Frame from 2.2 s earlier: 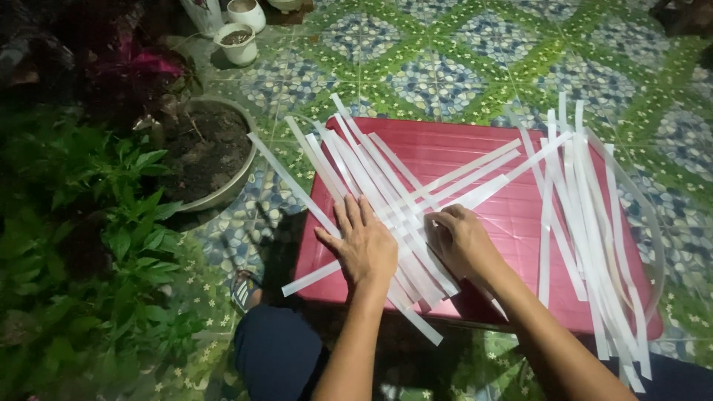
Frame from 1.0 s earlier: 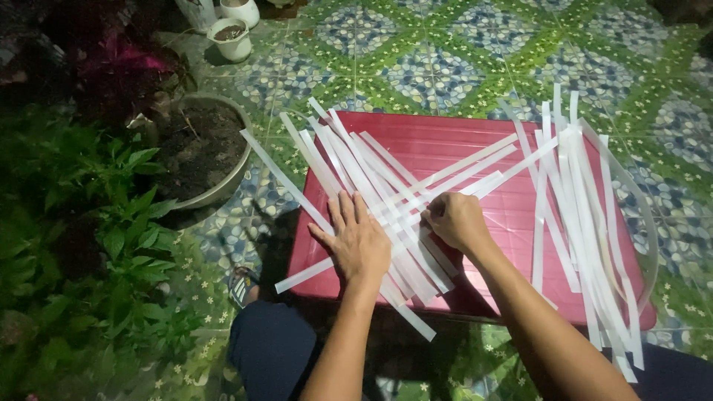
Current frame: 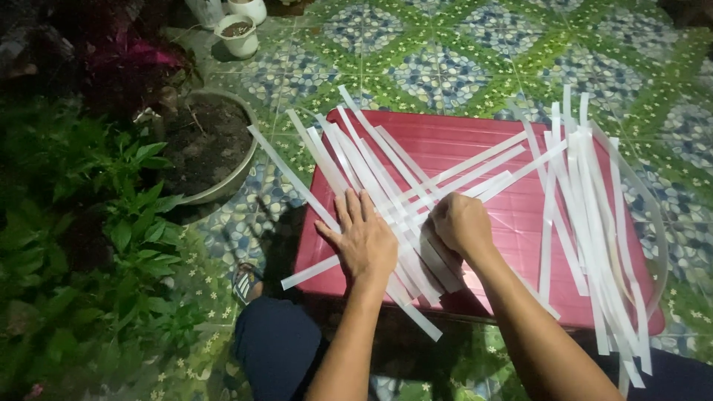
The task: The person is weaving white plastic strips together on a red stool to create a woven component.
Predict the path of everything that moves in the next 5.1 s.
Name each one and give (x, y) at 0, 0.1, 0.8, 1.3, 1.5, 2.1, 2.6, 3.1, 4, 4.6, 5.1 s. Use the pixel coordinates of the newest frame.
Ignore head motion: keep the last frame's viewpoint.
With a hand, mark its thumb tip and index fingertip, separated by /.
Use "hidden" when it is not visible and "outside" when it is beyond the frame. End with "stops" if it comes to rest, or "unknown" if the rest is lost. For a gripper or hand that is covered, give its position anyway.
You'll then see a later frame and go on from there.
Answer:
right hand: (440, 216)/(439, 214) (441, 217)/(440, 215) (440, 217)/(444, 213) (431, 216)/(439, 212) (422, 219)/(424, 216) (430, 229)/(425, 218) (409, 176)/(398, 164) (408, 179)/(394, 160) (424, 171)/(411, 155) (423, 217)/(424, 208) (417, 227)/(418, 220)

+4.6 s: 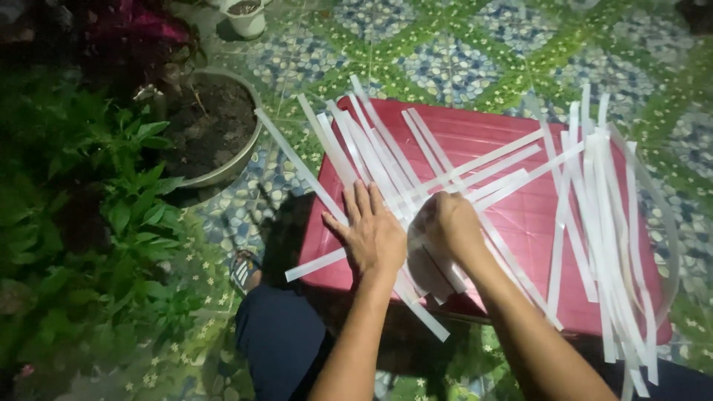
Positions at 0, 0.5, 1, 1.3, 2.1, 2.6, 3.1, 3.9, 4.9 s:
left hand: (384, 213)/(373, 185) (385, 211)/(372, 184) (385, 210)/(372, 185) (387, 209)/(379, 198) (389, 207)/(380, 199) (396, 209)/(379, 199) (416, 227)/(390, 180) (404, 222)/(402, 197) (403, 220)/(402, 197)
right hand: (432, 213)/(432, 204) (424, 223)/(426, 215) (419, 225)/(422, 214) (428, 236)/(429, 205) (432, 239)/(429, 236) (428, 230)/(431, 230) (428, 226)/(432, 225) (448, 227)/(425, 194) (464, 240)/(451, 231)

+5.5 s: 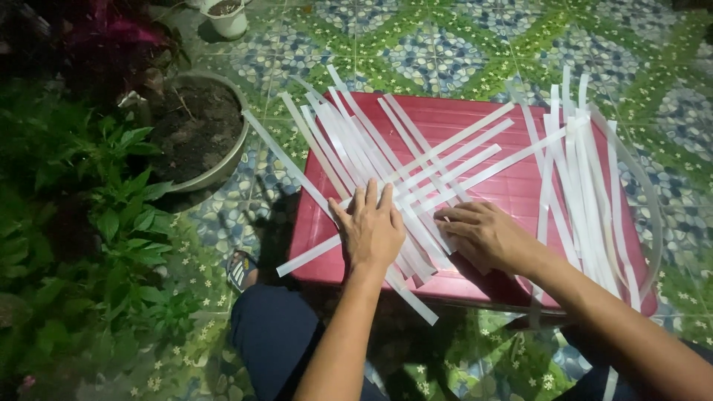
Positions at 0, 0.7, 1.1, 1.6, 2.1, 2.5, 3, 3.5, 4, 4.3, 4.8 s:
right hand: (454, 240)/(439, 229) (413, 194)/(399, 170) (398, 186)/(399, 173) (399, 187)/(396, 177) (399, 188)/(396, 178) (401, 187)/(398, 180) (397, 183)/(398, 181) (397, 181)/(398, 181) (411, 206)/(396, 181) (420, 215)/(401, 183) (441, 208)/(402, 184)

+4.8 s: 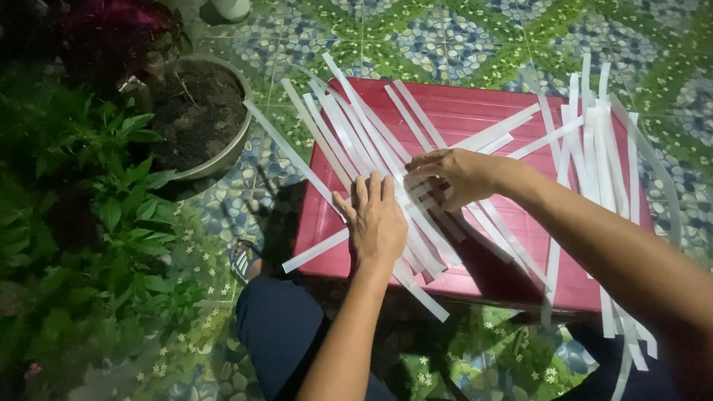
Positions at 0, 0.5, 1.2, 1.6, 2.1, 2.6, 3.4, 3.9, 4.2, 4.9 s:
left hand: (389, 200)/(389, 180) (390, 201)/(389, 180) (390, 202)/(390, 181) (390, 201)/(390, 181) (389, 203)/(391, 183) (388, 202)/(392, 184) (413, 213)/(390, 171) (410, 208)/(398, 189) (413, 203)/(402, 174) (414, 201)/(403, 174)
right hand: (450, 201)/(411, 175) (443, 200)/(408, 170) (433, 206)/(407, 180) (430, 213)/(409, 183) (426, 200)/(415, 183) (429, 210)/(411, 187) (424, 205)/(413, 187) (421, 214)/(411, 197) (453, 178)/(444, 158) (462, 197)/(458, 177)

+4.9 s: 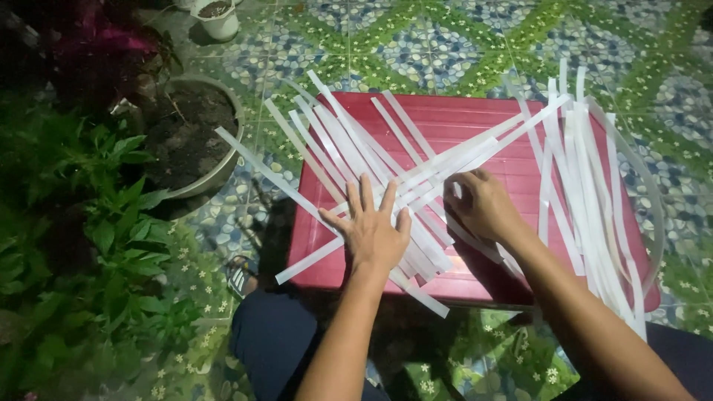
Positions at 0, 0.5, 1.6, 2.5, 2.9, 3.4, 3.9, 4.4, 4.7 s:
right hand: (452, 203)/(447, 184) (465, 192)/(463, 177) (418, 206)/(412, 196) (423, 200)/(423, 196) (419, 199)/(420, 198) (431, 187)/(439, 179) (425, 194)/(423, 191) (448, 181)/(454, 171) (446, 177)/(450, 172)

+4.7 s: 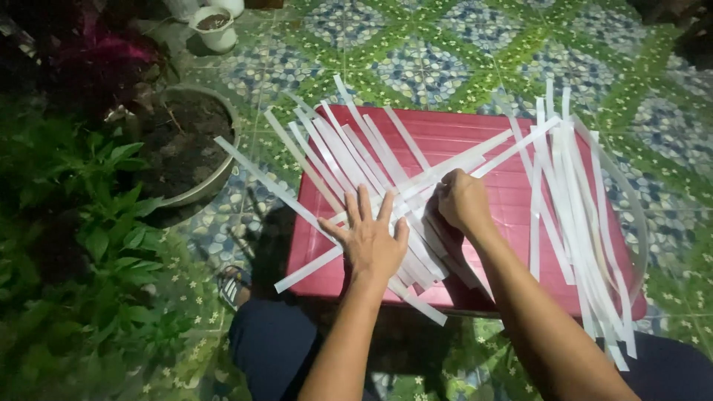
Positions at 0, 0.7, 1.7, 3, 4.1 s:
right hand: (440, 188)/(444, 184) (462, 199)/(462, 196) (440, 206)/(432, 202) (425, 190)/(423, 189) (421, 205)/(415, 201)

